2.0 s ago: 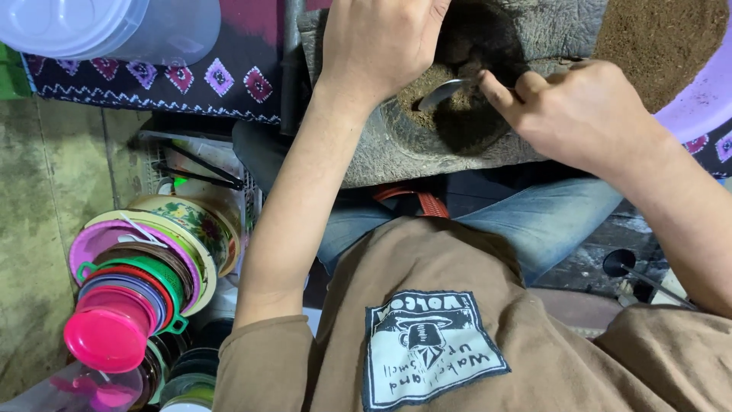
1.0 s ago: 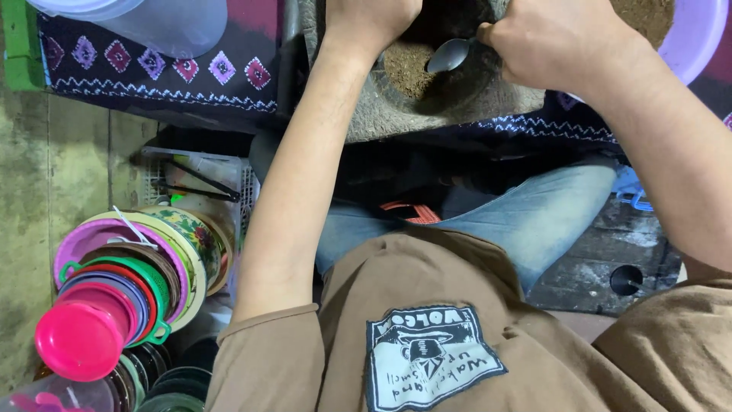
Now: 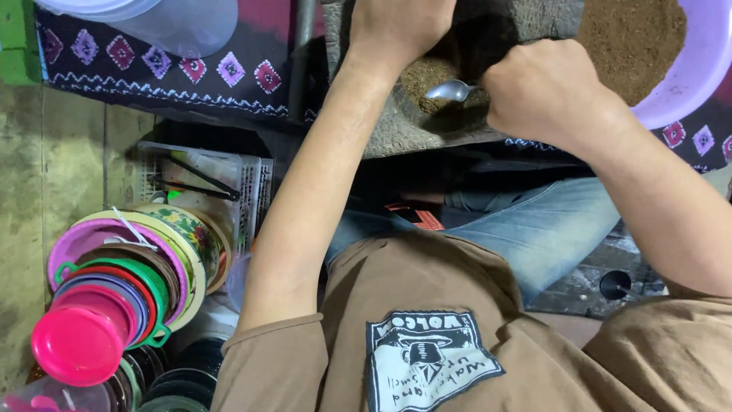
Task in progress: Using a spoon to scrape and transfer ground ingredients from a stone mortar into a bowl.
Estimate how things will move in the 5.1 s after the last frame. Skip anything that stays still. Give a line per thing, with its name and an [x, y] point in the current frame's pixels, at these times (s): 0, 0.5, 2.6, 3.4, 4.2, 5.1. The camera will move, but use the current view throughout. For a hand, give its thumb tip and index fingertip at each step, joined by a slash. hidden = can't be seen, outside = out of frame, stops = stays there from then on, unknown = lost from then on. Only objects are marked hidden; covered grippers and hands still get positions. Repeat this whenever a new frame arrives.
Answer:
stone mortar: hidden hidden [450, 59] [450, 47] [448, 39] [446, 35]
metal spoon: [478, 88] [470, 88] hidden [445, 40] [454, 41] [454, 37]
right hand: [511, 98]/[513, 93] [504, 92]/[496, 91] unknown

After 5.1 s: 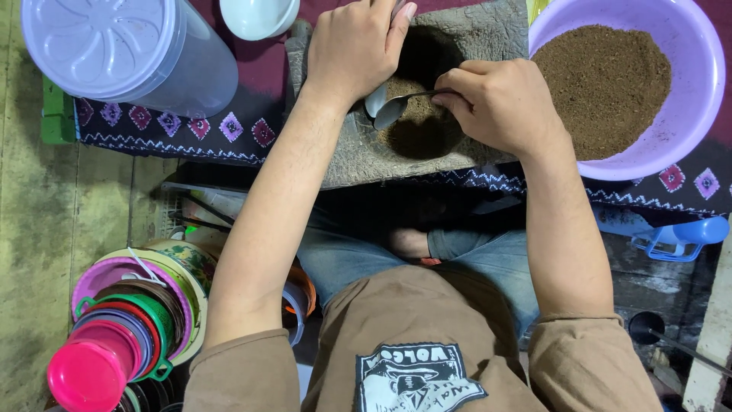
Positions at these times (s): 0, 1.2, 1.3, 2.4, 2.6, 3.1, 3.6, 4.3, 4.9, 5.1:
left hand: [408, 9]/[396, 9] [408, 5]/[397, 3] [408, 4]/outside [409, 5]/outside [408, 5]/outside [408, 6]/outside [407, 4]/outside [407, 8]/outside [407, 8]/outside [408, 9]/outside
right hand: [441, 90]/[442, 88] [440, 91]/[442, 82] [440, 89]/[440, 82] [438, 92]/[450, 87] [437, 90]/[452, 91] [438, 92]/[448, 88] [426, 112]/[446, 82] [429, 110]/[427, 69] stops

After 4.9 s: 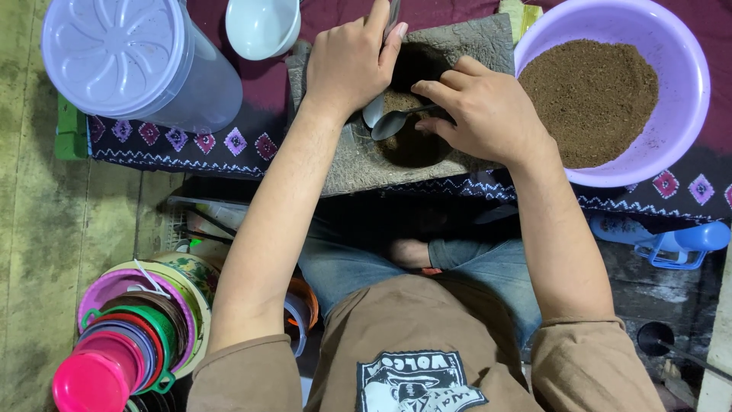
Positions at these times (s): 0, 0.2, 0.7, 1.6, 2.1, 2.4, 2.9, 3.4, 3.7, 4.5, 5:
stone mortar: [408, 104] [408, 104] [408, 104] [407, 105] [408, 116] [407, 119] [408, 122] stops
metal spoon: [420, 110] [421, 111] [423, 114] [415, 110] [417, 129] [406, 111] [404, 120] [410, 120] [439, 97] [438, 138] [434, 122]
metal spoon: [383, 65] [384, 65] [391, 59] [391, 60] [392, 70] [391, 75] [393, 78] [392, 76] [393, 70] stops
left hand: [400, 28]/[389, 0] [400, 28]/[388, 2] [411, 33]/[386, 14] [414, 35]/[381, 33] [414, 47]/[385, 33] [415, 52]/[387, 34] [416, 55]/[389, 38] [418, 57]/[392, 25] [418, 57]/[394, 15] [413, 56]/[399, 26] [413, 56]/[397, 21]
right hand: [423, 125]/[420, 84] [420, 126]/[420, 86] [419, 127]/[420, 88] [446, 108]/[441, 112] [461, 125]/[425, 120] [448, 117]/[419, 105] [448, 126]/[415, 113] [458, 130]/[425, 115] [474, 122]/[450, 96] [483, 144]/[444, 123] [473, 133]/[442, 117]

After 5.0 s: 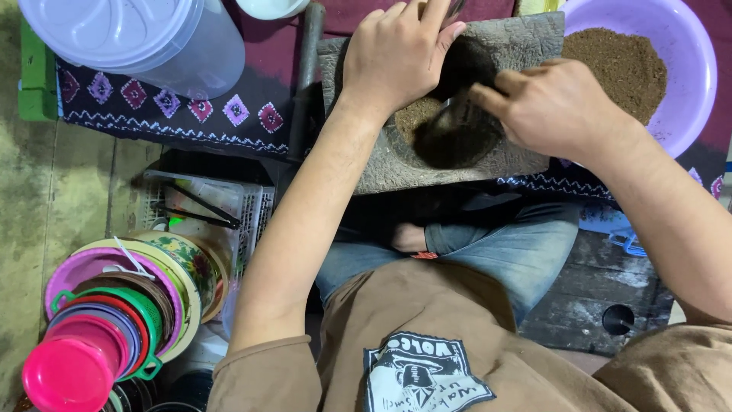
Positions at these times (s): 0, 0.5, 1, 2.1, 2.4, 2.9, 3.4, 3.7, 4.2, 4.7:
stone mortar: [443, 102] [444, 100] [445, 100] [454, 99] [447, 97] [459, 95] [451, 63] stops
metal spoon: [467, 98] [474, 99] [469, 113] [664, 61] [710, 37] [524, 103] [509, 92] [507, 91] [483, 45] [472, 71]
metal spoon: [435, 34] [436, 32] [438, 32] [446, 48] [442, 49] [435, 61] [422, 88] [428, 93] [420, 98] [426, 64]
left hand: [461, 23]/outside [461, 21]/outside [462, 21]/outside [473, 14]/[443, 17] [465, 13]/[434, 17] [456, 47]/[435, 43] [422, 93]/[431, 84] [424, 96]/[433, 83] [420, 120]/[432, 112] [419, 88]/[443, 69]
right hand: [507, 112]/[476, 94] [507, 102]/[498, 100] [496, 119]/[495, 122] [700, 81]/[703, 76] [728, 71]/outside [524, 98]/[532, 108] [511, 99]/[508, 92] [507, 110]/[505, 95] [488, 83]/[477, 64] [479, 105]/[470, 90]

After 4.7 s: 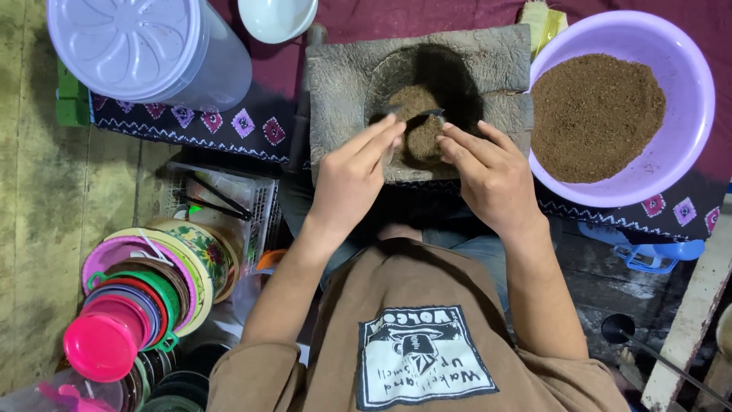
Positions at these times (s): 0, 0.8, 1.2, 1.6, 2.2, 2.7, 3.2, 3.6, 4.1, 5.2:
metal spoon: [440, 118] [442, 100] [445, 145] [443, 96] [446, 148] [439, 96] [443, 154] [455, 102] [447, 155] [444, 156]
metal spoon: [392, 117] [401, 136] [414, 128] [410, 147] [411, 129] [403, 149] [410, 137] [405, 145] [413, 126] [410, 122]
left hand: [387, 137]/[406, 123] [380, 142]/[405, 136] [396, 140]/[424, 120] [383, 154]/[412, 149] [395, 144]/[423, 123] [385, 150]/[410, 151] [395, 147]/[423, 131] [385, 147]/[407, 146] [397, 138]/[420, 118] [390, 139]/[421, 116]
right hand: [447, 148]/[437, 136] [446, 134]/[440, 120] [449, 174]/[444, 161] [451, 130]/[444, 115] [456, 175]/[445, 166] [445, 129]/[437, 113] [452, 180]/[444, 173] [460, 137]/[453, 123] [456, 174]/[446, 170] [459, 178]/[447, 172]

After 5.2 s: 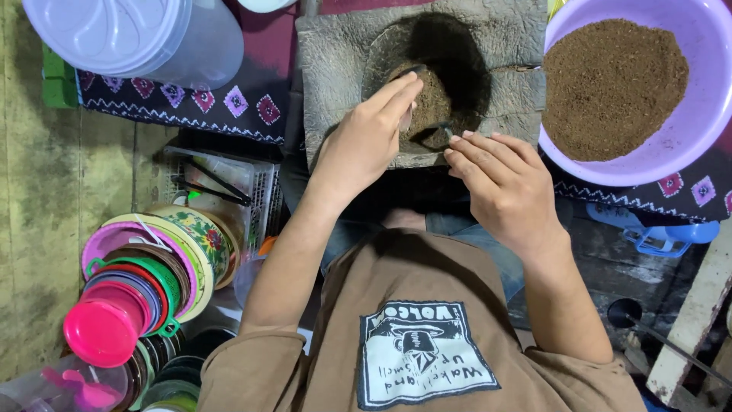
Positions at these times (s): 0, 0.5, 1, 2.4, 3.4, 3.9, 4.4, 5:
metal spoon: [447, 133] [446, 67] [451, 143] [446, 88] [438, 92] [469, 108] [434, 134] [463, 100]
metal spoon: [411, 97] [404, 122] [409, 113] [403, 114] [399, 106] [414, 124] [382, 111] [394, 126]
left hand: [390, 116]/[423, 90] [392, 122]/[415, 112] [395, 129]/[421, 104] [396, 114]/[408, 113] [395, 111]/[397, 113] [388, 131]/[411, 122] [373, 121]/[388, 117] [390, 126]/[393, 131]
right hand: [464, 157]/[450, 151] [457, 101]/[447, 85] [474, 164]/[461, 156] [453, 122]/[446, 108] [448, 128]/[440, 116] [472, 144]/[466, 135] [443, 160]/[434, 151] [478, 122]/[466, 119]

